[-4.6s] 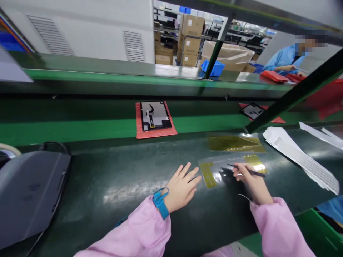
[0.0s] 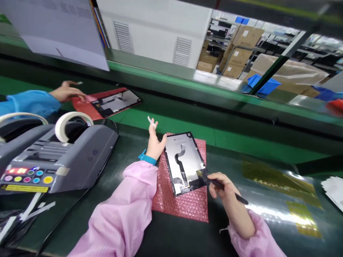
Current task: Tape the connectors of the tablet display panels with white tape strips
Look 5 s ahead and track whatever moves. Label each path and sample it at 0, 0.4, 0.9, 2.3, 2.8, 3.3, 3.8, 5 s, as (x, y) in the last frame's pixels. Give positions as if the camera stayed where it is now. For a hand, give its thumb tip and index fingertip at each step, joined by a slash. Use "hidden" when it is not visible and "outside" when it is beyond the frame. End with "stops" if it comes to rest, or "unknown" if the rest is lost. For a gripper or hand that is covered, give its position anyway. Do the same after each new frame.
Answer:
black tweezers: (227, 190) (219, 180) (214, 180) (212, 184) (212, 184) (213, 186) hidden (192, 154)
white tape strip: (151, 121) (172, 160) (184, 175) (186, 177) (186, 178) (187, 178) (191, 173) (179, 159)
small yellow tape piece: (200, 173) (194, 176) (188, 179) hidden hidden hidden (185, 185) (185, 185)
left hand: (168, 135)/(152, 119) (173, 174)/(184, 159) (177, 183)/(190, 170) (179, 183)/(191, 170) (179, 182)/(191, 170) (179, 182)/(191, 170) (177, 180)/(191, 170) (175, 170)/(178, 162)
right hand: (228, 184)/(210, 179) (208, 176)/(211, 180) (205, 179)/(210, 181) (200, 185)/(206, 186) (200, 186)/(206, 186) (200, 188)/(206, 187) unknown

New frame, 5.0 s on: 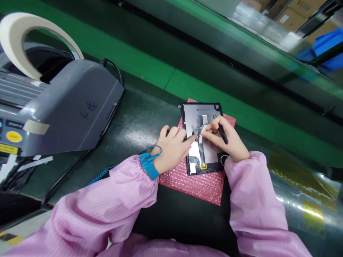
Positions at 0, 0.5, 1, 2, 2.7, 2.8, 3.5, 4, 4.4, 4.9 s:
tablet display panel: (204, 138) (204, 138) (204, 138) (204, 138) (204, 138) (204, 138) (201, 142) (201, 146) (207, 114) (219, 76)
pink bubble wrap sleeve: (199, 153) (199, 153) (199, 153) (199, 153) (199, 153) (199, 153) (199, 153) (193, 159) (196, 133) (204, 85)
black tweezers: (222, 132) (216, 135) (216, 136) (212, 134) (214, 124) (226, 125) (229, 149) (223, 155) (228, 123) (232, 96)
white tape strip: (202, 135) (197, 136) (197, 136) (195, 139) (194, 133) (194, 133) hidden hidden hidden hidden
left hand: (190, 145)/(195, 137) (188, 143)/(194, 136) (186, 142)/(194, 133) (189, 152)/(196, 144) (190, 151)/(190, 140) (191, 150)/(187, 134) (184, 141)/(186, 128) (186, 140)/(186, 127) (184, 138)/(183, 123) (184, 140)/(186, 128)
right hand: (203, 134)/(218, 131) (197, 137)/(213, 134) (197, 136)/(213, 134) (194, 137)/(209, 131) (204, 120)/(218, 120) (215, 120)/(229, 121) (219, 146)/(229, 149) (215, 151)/(225, 155) (214, 121)/(230, 120) (222, 95)/(239, 94)

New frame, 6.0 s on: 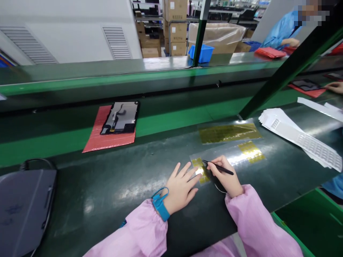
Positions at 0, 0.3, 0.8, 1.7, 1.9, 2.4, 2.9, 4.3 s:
black tweezers: (219, 167) (217, 166) (224, 166) (212, 177) (199, 187) (193, 191) (190, 190) (202, 185)
small yellow tape piece: hidden hidden (203, 168) (189, 175) (173, 185) (168, 190) (168, 196) (179, 186)
left hand: (197, 190)/(202, 177) (197, 189)/(202, 177) (197, 190)/(202, 177) (159, 201)/(163, 195) (173, 195)/(171, 187) (168, 189)/(166, 193) (164, 199)/(163, 202) (122, 219)/(128, 211)
right hand: (208, 162)/(213, 165) (207, 162)/(211, 165) (211, 160)/(216, 166) (201, 172)/(206, 176) (186, 181)/(192, 185) (181, 188)/(188, 189) (178, 190)/(184, 190) (192, 183)/(195, 186)

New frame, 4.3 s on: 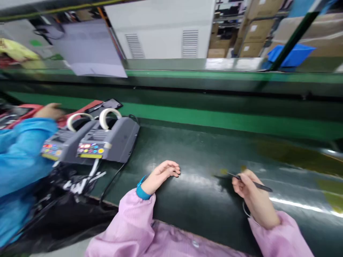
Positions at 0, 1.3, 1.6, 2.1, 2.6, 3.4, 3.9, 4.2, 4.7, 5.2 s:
black tweezers: (252, 183) (239, 152) (239, 150) (237, 151) (236, 150) (245, 150) stops
white tape strip: (95, 166) (192, 136) (192, 138) (190, 140) (189, 139) (189, 137) stops
small yellow tape piece: (223, 172) (217, 144) (218, 146) (217, 147) (215, 148) hidden hidden hidden hidden hidden
left hand: (175, 169)/(177, 167) (188, 143)/(188, 144) (186, 146)/(186, 145) stops
right hand: (241, 175)/(241, 182) (233, 144)/(233, 152) (233, 143)/(234, 151) (231, 144)/(232, 151) (229, 144)/(229, 152) (243, 141)/(241, 151) (246, 141)/(244, 150) stops

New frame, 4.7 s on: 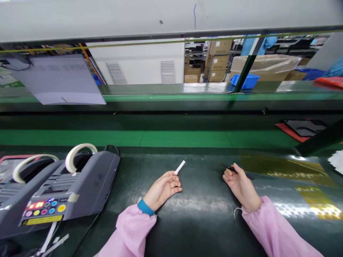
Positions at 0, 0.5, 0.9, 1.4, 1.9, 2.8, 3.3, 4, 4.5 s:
tablet display panel: (304, 128) (304, 128) (304, 128) (289, 126) (283, 126) (193, 156) (201, 176) (205, 179) (186, 180)
pink bubble wrap sleeve: (300, 132) (300, 132) (300, 132) (283, 130) (280, 129) (195, 170) (190, 176) (195, 186) (198, 185)
black tweezers: (237, 172) (237, 171) (249, 170) (262, 148) (269, 135) (198, 162) (219, 162) (224, 165) (229, 168)
white tape strip: (180, 167) (180, 167) (179, 166) (184, 159) (187, 155) (155, 146) (138, 143) (160, 137) (148, 143)
left hand: (175, 178)/(176, 175) (176, 178)/(176, 175) (176, 176)/(176, 173) (179, 169)/(181, 168) (182, 163)/(183, 162) (181, 163)/(161, 150) (156, 150)/(145, 144) (169, 160)/(163, 140) (163, 165)/(153, 148)
right hand: (233, 163)/(234, 172) (232, 163)/(235, 172) (240, 161)/(236, 160) (276, 137)/(272, 140) (266, 131)/(269, 131) (189, 163)/(194, 158) (207, 162)/(218, 159) (216, 162)/(227, 165) (217, 162)/(216, 167)

